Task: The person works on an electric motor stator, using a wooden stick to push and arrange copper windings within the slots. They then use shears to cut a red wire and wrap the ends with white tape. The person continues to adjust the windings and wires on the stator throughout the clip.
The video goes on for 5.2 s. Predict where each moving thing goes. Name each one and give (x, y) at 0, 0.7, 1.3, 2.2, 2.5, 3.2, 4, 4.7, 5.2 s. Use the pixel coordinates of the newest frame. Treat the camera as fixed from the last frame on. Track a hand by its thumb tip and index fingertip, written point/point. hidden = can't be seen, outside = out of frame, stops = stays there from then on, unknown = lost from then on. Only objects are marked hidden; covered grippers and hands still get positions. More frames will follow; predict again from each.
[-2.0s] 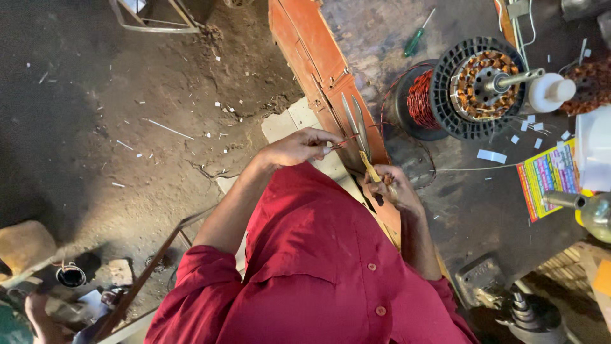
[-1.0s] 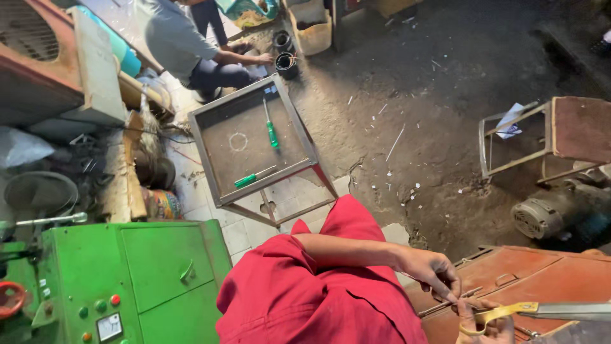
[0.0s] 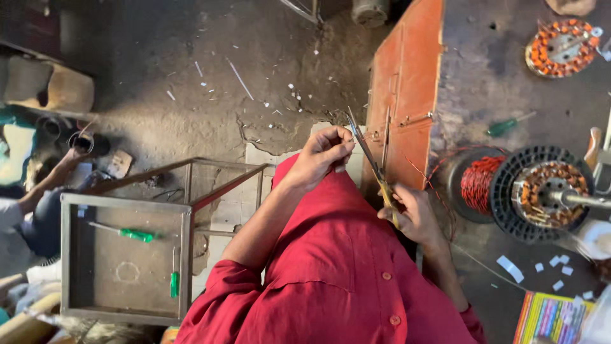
brass-handled shears: (374, 168) (393, 176) (386, 171) (425, 192) (421, 186) (412, 178) (420, 125) (397, 169) (418, 181)
red and black lead wires: (351, 141) (380, 143) (368, 154) (410, 163) (402, 165) (391, 164) (406, 216) (374, 142) (405, 155)
left hand: (352, 144)/(349, 144) (378, 148)/(370, 147) (367, 147)/(360, 147) (405, 159)/(406, 154) (402, 167)/(410, 166) (391, 163)/(395, 163) (408, 213)/(409, 213) (379, 110)/(384, 119) (405, 152)/(411, 150)
right hand: (381, 210)/(388, 194) (387, 212)/(394, 195) (382, 209)/(393, 191) (395, 223)/(422, 211) (393, 225)/(422, 214) (395, 206)/(415, 211) (398, 162)/(388, 155) (375, 205)/(378, 202) (394, 223)/(418, 212)

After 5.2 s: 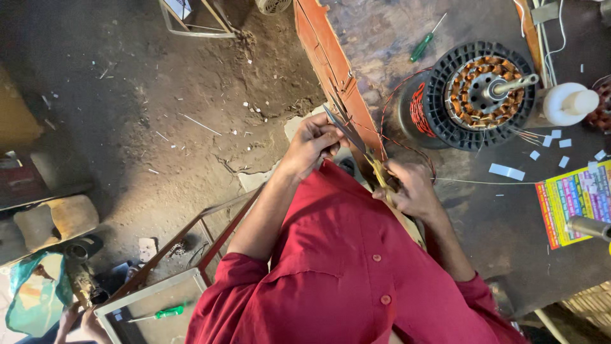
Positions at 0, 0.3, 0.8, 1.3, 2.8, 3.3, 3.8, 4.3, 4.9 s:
brass-handled shears: (365, 151) (363, 151) (360, 152) (356, 148) (465, 221) (530, 241) stops
red and black lead wires: (342, 134) (342, 139) (337, 138) (334, 139) (384, 159) (461, 203) (471, 215) (469, 224) (478, 214)
left hand: (340, 132)/(344, 127) (341, 138)/(343, 131) (337, 138)/(333, 132) (334, 136)/(328, 133) (378, 161)/(381, 158) (453, 204)/(448, 202) (462, 216)/(454, 212) (405, 192)/(404, 186) (465, 208)/(467, 206)
right hand: (371, 197)/(389, 174) (368, 196)/(387, 178) (361, 194)/(382, 180) (358, 189)/(380, 175) (438, 245)/(452, 250) (454, 213)/(470, 209) (467, 227)/(481, 224) (538, 264)/(534, 268) (479, 231)/(492, 224)

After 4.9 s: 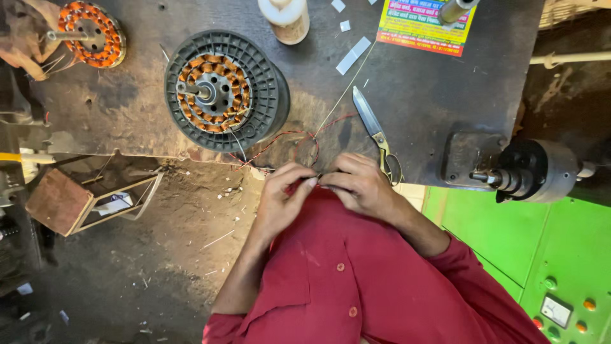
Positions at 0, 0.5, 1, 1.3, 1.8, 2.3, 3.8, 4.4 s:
red and black lead wires: (318, 178) (340, 181) (345, 183) (346, 184) (341, 184) (314, 184) (336, 165) (351, 166)
left hand: (310, 182)/(311, 176) (335, 185)/(336, 184) (338, 187)/(339, 183) (338, 186)/(341, 185) (335, 191)/(337, 184) (276, 201)/(266, 199) (331, 166)/(330, 167) (344, 171)/(346, 169)
right hand: (330, 189)/(323, 182) (345, 186)/(342, 177) (353, 189)/(349, 185) (352, 186)/(352, 182) (346, 191)/(343, 178) (338, 182)/(333, 179) (338, 177)/(336, 173) (355, 169)/(357, 164)

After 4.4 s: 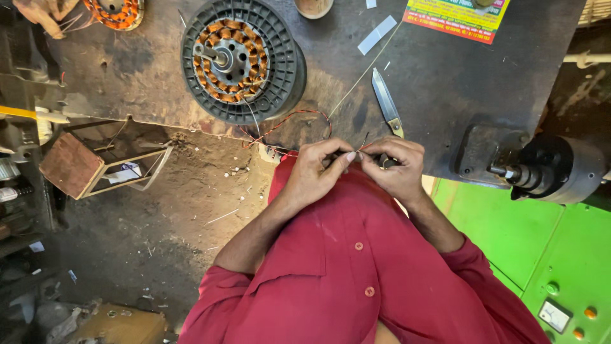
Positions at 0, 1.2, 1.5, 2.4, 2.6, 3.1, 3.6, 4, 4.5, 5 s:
red and black lead wires: (358, 151) (349, 161) (351, 164) (337, 161) (343, 158) (350, 160) (340, 154) (317, 168) (272, 190) (270, 177)
left hand: (351, 156)/(353, 154) (347, 160)/(353, 165) (337, 166)/(341, 161) (331, 165)/(332, 159) (332, 164)/(334, 156) (340, 166)/(340, 160) (329, 160)/(330, 152) (310, 171)/(311, 160) (263, 193)/(271, 185) (251, 179)/(254, 169)
right hand: (362, 154)/(364, 149) (358, 164)/(359, 162) (356, 166)/(356, 164) (345, 161)/(343, 158) (348, 160)/(349, 155) (357, 156)/(359, 154) (345, 154)/(351, 150) (318, 176)/(315, 154) (276, 189)/(281, 182) (263, 173)/(274, 173)

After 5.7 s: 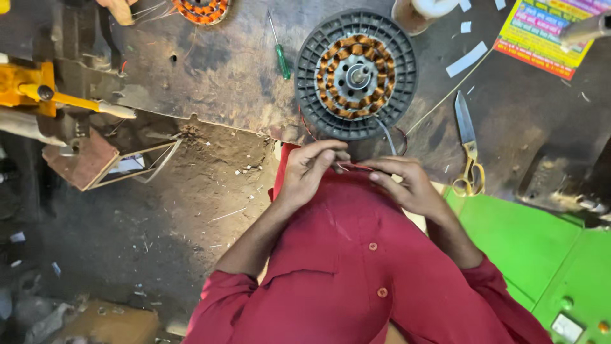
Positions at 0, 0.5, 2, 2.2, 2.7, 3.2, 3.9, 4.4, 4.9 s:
copper-wound stator with shaft: (356, 76) (356, 76) (326, 93) (335, 94) (322, 114) (325, 121) (333, 121) (337, 122) (349, 127)
red and black lead wires: (353, 167) (464, 145) (415, 5) (413, 19) (474, 81) (460, 91) (447, 93) (456, 103) (458, 114)
left hand: (328, 151)/(340, 145) (376, 196)/(377, 127) (359, 154)/(283, 49) (338, 154)/(316, 68) (320, 178)/(315, 58) (333, 187)/(307, 52) (347, 185)/(305, 61) (346, 188)/(313, 61) (355, 192)/(326, 73)
right hand: (372, 177)/(363, 166) (475, 154)/(464, 145) (415, 33)/(400, 39) (422, 45)/(398, 46) (500, 71)/(506, 51) (507, 81)/(492, 66) (444, 100)/(449, 80) (446, 115)/(458, 91) (476, 120)/(468, 107)

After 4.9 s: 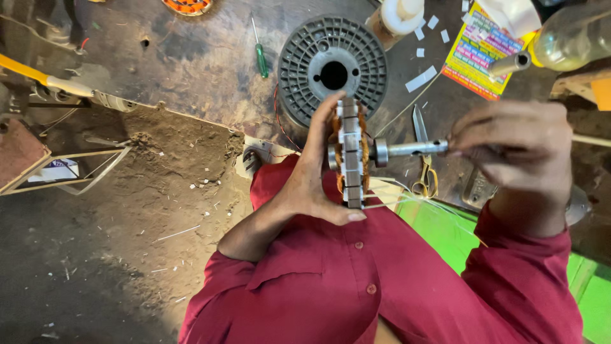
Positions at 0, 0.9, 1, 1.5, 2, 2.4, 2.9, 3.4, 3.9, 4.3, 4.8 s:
copper-wound stator with shaft: (351, 153) (348, 151) (343, 152) (289, 159) (246, 161) (235, 158) (258, 156) (265, 162) (271, 162) (270, 158) (263, 156)
red and black lead wires: (452, 146) (446, 133) (442, 131) (381, 113) (363, 77) (338, 33) (363, 44) (361, 58) (348, 67) (358, 67) (366, 71)
green-handled screwdriver: (260, 53) (260, 53) (260, 53) (260, 53) (260, 53) (278, 72) (283, 168) (274, 148) (280, 141) (296, 144) (281, 128)
left hand: (358, 217)/(333, 101) (362, 211)/(325, 102) (357, 213)/(317, 103) (321, 214)/(248, 121) (278, 214)/(205, 125) (290, 212)/(243, 143) (314, 206)/(183, 116) (320, 200)/(193, 130) (276, 153)/(206, 143) (290, 180)/(208, 125) (294, 203)/(210, 108)
right hand: (468, 153)/(462, 141) (461, 139)/(455, 125) (450, 136)/(448, 123) (382, 118)/(384, 113) (320, 89)/(318, 71) (297, 71)/(295, 58) (356, 181)/(348, 167) (356, 186)/(349, 171) (358, 199)/(342, 172) (349, 192)/(344, 175) (334, 174)/(326, 154)

